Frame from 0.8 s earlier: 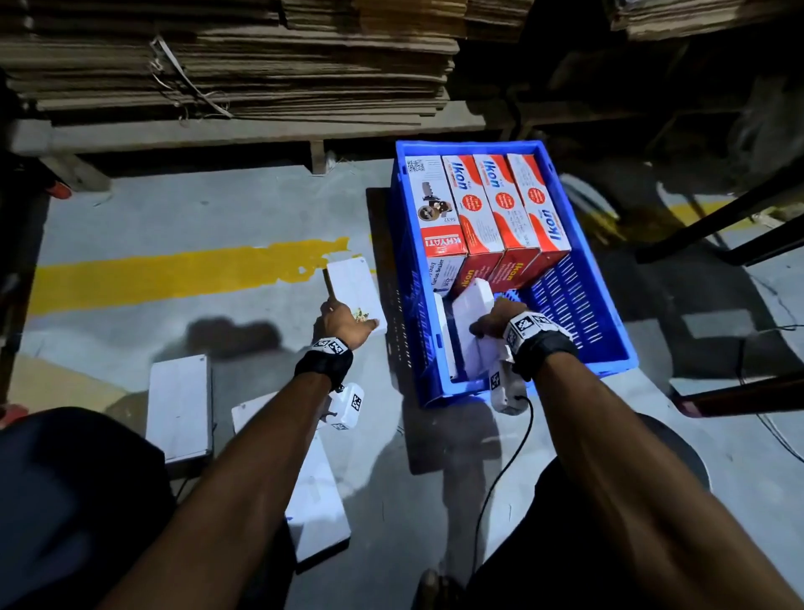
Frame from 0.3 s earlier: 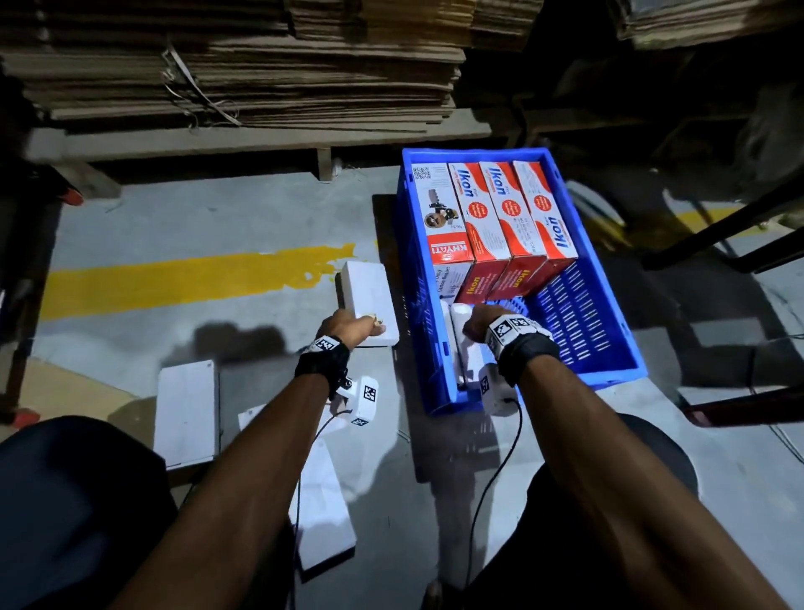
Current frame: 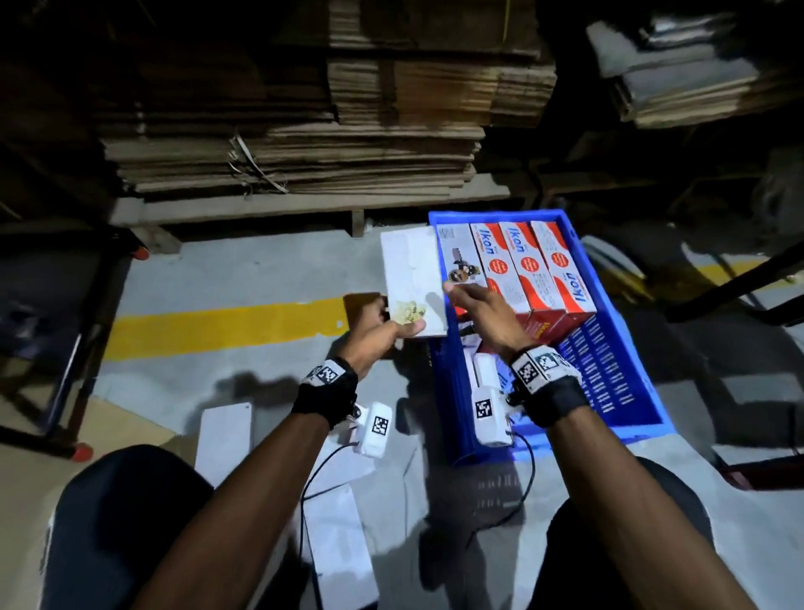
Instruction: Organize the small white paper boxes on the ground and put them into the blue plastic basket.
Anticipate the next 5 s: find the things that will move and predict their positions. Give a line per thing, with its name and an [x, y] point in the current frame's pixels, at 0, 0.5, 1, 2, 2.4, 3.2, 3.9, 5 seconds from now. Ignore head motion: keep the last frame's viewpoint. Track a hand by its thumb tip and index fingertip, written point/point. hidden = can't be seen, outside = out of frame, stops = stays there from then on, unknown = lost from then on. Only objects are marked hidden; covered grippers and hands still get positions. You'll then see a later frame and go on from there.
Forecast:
small white paper box: [413, 282] [523, 327] [521, 368] [524, 399] stops
small white paper box: [342, 462] [342, 462] [352, 462] [509, 309] [560, 366] [541, 385] hidden [549, 386]
small white paper box: [340, 548] [340, 548] [340, 548] [340, 548] [341, 552] [355, 471] [423, 331] [401, 309]
small white paper box: [224, 444] [224, 444] [224, 444] [224, 444] [224, 444] [224, 444] [224, 444] [302, 374]
left hand: [425, 328]/[413, 308] [388, 414]/[375, 393] [363, 451]/[352, 420] [408, 334]/[410, 332] [359, 483]/[324, 439] [380, 424]/[359, 417] [379, 285]/[386, 285] [301, 359]/[312, 364]
right hand: [445, 283]/[442, 296] [521, 323]/[549, 320] [518, 380]/[539, 361] [497, 297]/[506, 296] [548, 363]/[557, 364] [535, 380]/[547, 364] [424, 328]/[430, 331] [414, 306]/[422, 305]

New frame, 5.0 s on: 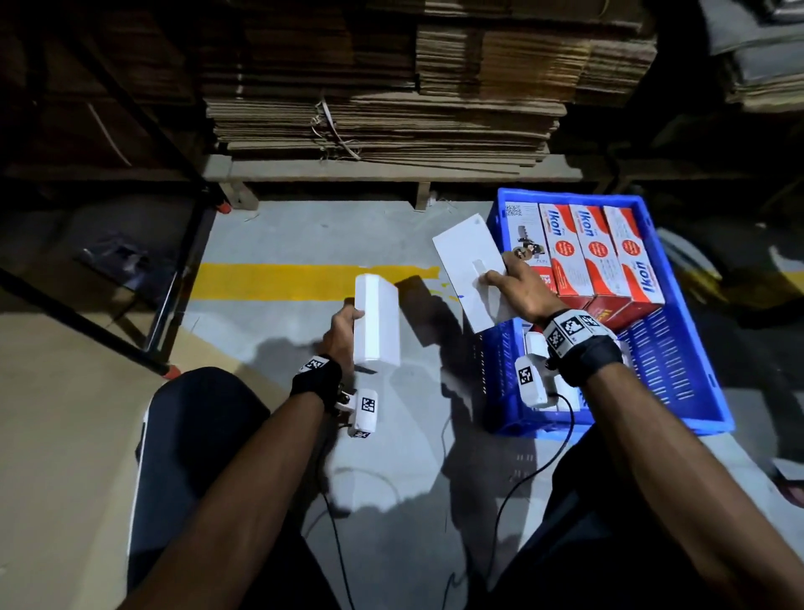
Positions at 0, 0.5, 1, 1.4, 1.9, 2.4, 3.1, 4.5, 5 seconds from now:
small white paper box: [475, 272] [649, 283] [623, 363] [620, 372] [620, 359] [611, 362] [614, 359] hidden hidden
small white paper box: [376, 322] [510, 289] [591, 321] [598, 315] [592, 309] [586, 307] [588, 311] [676, 343] [656, 361]
left hand: [367, 314]/[374, 321] [495, 288]/[483, 286] [575, 325]/[542, 303] [585, 320]/[552, 291] [579, 324]/[545, 291] [578, 323]/[544, 293] [577, 323]/[544, 293] [617, 329]/[619, 329] [619, 329]/[604, 316]
right hand: [484, 272]/[488, 274] [646, 275]/[671, 284] [607, 370]/[628, 354] [595, 351]/[608, 352] [619, 361]/[619, 362] [616, 363]/[640, 340] [599, 360]/[633, 329] [653, 339]/[671, 337] [640, 369]/[651, 360]

